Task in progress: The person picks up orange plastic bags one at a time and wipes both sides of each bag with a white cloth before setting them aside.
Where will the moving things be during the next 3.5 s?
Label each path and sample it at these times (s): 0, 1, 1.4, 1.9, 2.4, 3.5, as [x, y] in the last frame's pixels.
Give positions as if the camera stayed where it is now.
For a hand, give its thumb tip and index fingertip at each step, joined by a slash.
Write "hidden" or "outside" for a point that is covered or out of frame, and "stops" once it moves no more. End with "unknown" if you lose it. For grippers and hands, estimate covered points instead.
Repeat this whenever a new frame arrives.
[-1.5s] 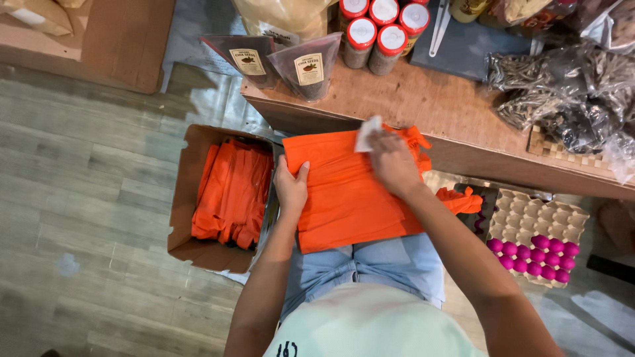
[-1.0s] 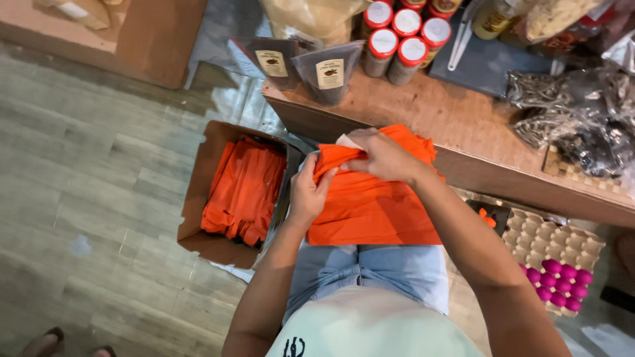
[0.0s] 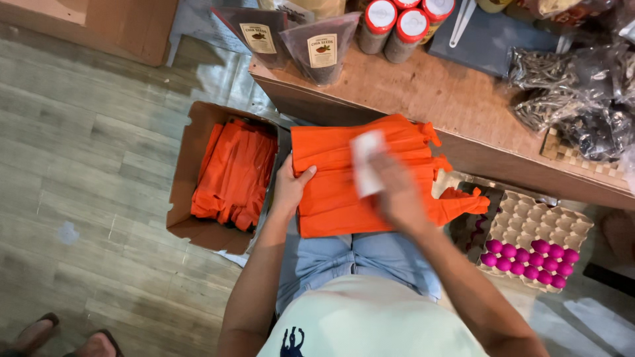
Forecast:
orange plastic bag: [362, 180] [364, 173] [377, 203] [370, 187] [363, 186] [366, 183]
white cloth: [368, 162] [393, 198] [483, 170] [320, 151] [397, 139] [300, 168]
left hand: [316, 167]/[309, 150] [322, 220]/[326, 203] [311, 200]/[306, 168] [294, 152]/[293, 144] [299, 145]/[293, 139] [295, 179]/[280, 152]
right hand: [382, 188]/[369, 164] [400, 217]/[386, 200] [465, 199]/[471, 211] [339, 168]/[326, 150] [407, 162]/[389, 136] [312, 195]/[294, 175]

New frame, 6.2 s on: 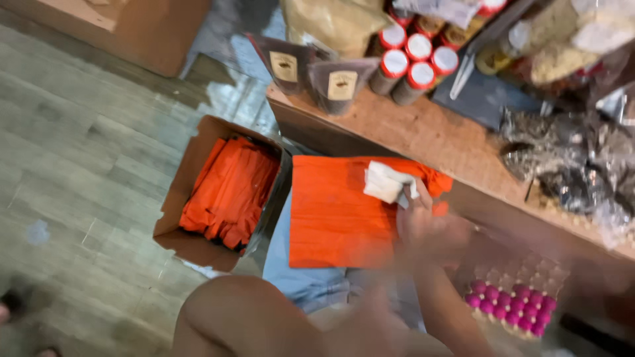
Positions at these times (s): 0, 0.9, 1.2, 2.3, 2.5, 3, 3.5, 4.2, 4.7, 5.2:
white cloth: [388, 183] [367, 176] [415, 172] [351, 187] [311, 200] [309, 225] [352, 239] [330, 193] [366, 186] [412, 172]
left hand: [602, 245]/outside [332, 193]/[332, 172] [332, 191]/[334, 171] [293, 197]/[290, 189] [295, 204]/[299, 198] [293, 202]/[299, 200] [330, 205]/[329, 182] [331, 225]/[324, 198] [336, 209]/[336, 184] [329, 187]/[317, 167]
right hand: [405, 186]/[400, 182] [376, 200]/[358, 179] [418, 198]/[404, 172] [364, 216]/[344, 184] [316, 224]/[300, 202] [316, 246]/[297, 233] [362, 265]/[342, 250] [339, 215]/[324, 195] [377, 207]/[365, 190] [422, 196]/[410, 173]

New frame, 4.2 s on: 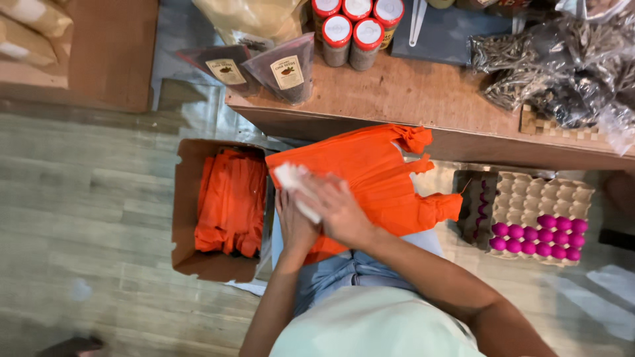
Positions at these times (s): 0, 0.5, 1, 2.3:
orange plastic bag: [355, 187] [351, 193] [350, 195] [347, 210]
white cloth: [298, 187] [343, 166] [387, 137] [382, 139]
left hand: [321, 213]/[307, 189] [318, 198]/[311, 173] [306, 178]/[289, 161] [277, 198]/[272, 186]
right hand: [313, 206]/[293, 192] [359, 184]/[343, 171] [403, 159]/[386, 139] [396, 146]/[375, 131]

